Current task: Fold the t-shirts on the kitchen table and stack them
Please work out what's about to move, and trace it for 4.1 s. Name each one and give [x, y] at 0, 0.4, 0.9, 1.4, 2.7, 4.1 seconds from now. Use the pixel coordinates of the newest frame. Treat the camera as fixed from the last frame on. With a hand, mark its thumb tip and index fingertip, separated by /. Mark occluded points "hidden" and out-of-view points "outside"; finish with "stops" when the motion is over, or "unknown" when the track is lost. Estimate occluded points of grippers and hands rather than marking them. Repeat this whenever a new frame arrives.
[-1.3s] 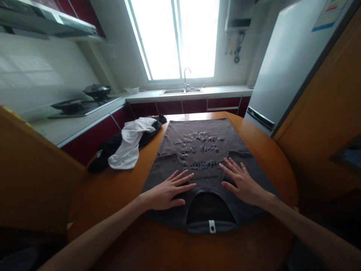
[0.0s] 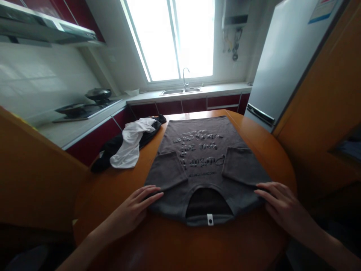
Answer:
dark gray t-shirt: [203, 162] [203, 162] [203, 162] [202, 168] [199, 146] [198, 146]
left hand: [141, 204]/[163, 194] [140, 202]/[150, 197] [137, 205]/[148, 203] [129, 206]/[129, 209] [161, 147]/[159, 147] [186, 150]/[188, 144]
right hand: [267, 200]/[254, 193] [279, 196]/[270, 189] [284, 199]/[275, 196] [285, 185]/[282, 186] [237, 138]/[238, 139] [219, 144]/[217, 139]

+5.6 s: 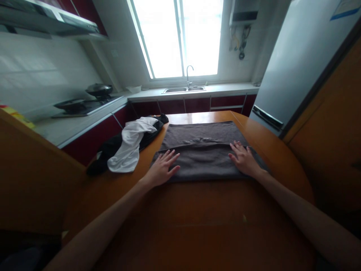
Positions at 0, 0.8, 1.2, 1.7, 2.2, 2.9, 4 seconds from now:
left hand: [179, 167]/[179, 154] [190, 192]/[200, 177] [175, 164]/[178, 152] [171, 166]/[173, 154] unknown
right hand: [230, 154]/[230, 145] [216, 187]/[206, 171] [232, 152]/[234, 143] [237, 150]/[241, 142] [236, 154]/[239, 148] [239, 151]/[237, 146] [267, 176]/[255, 171]

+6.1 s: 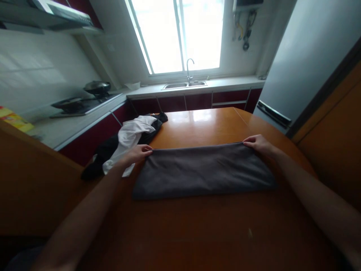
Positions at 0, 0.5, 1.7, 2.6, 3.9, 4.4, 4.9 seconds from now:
right hand: [244, 143]/[244, 144] [242, 142]/[242, 143] [222, 148]/[227, 139] [211, 156]/[213, 145] stops

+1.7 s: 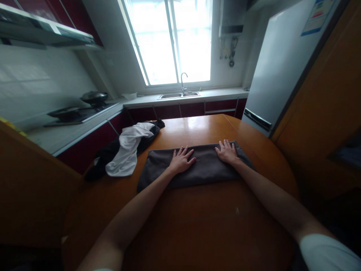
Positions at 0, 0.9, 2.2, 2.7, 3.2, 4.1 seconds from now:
right hand: [214, 147]/[218, 140] [205, 154]/[207, 146] stops

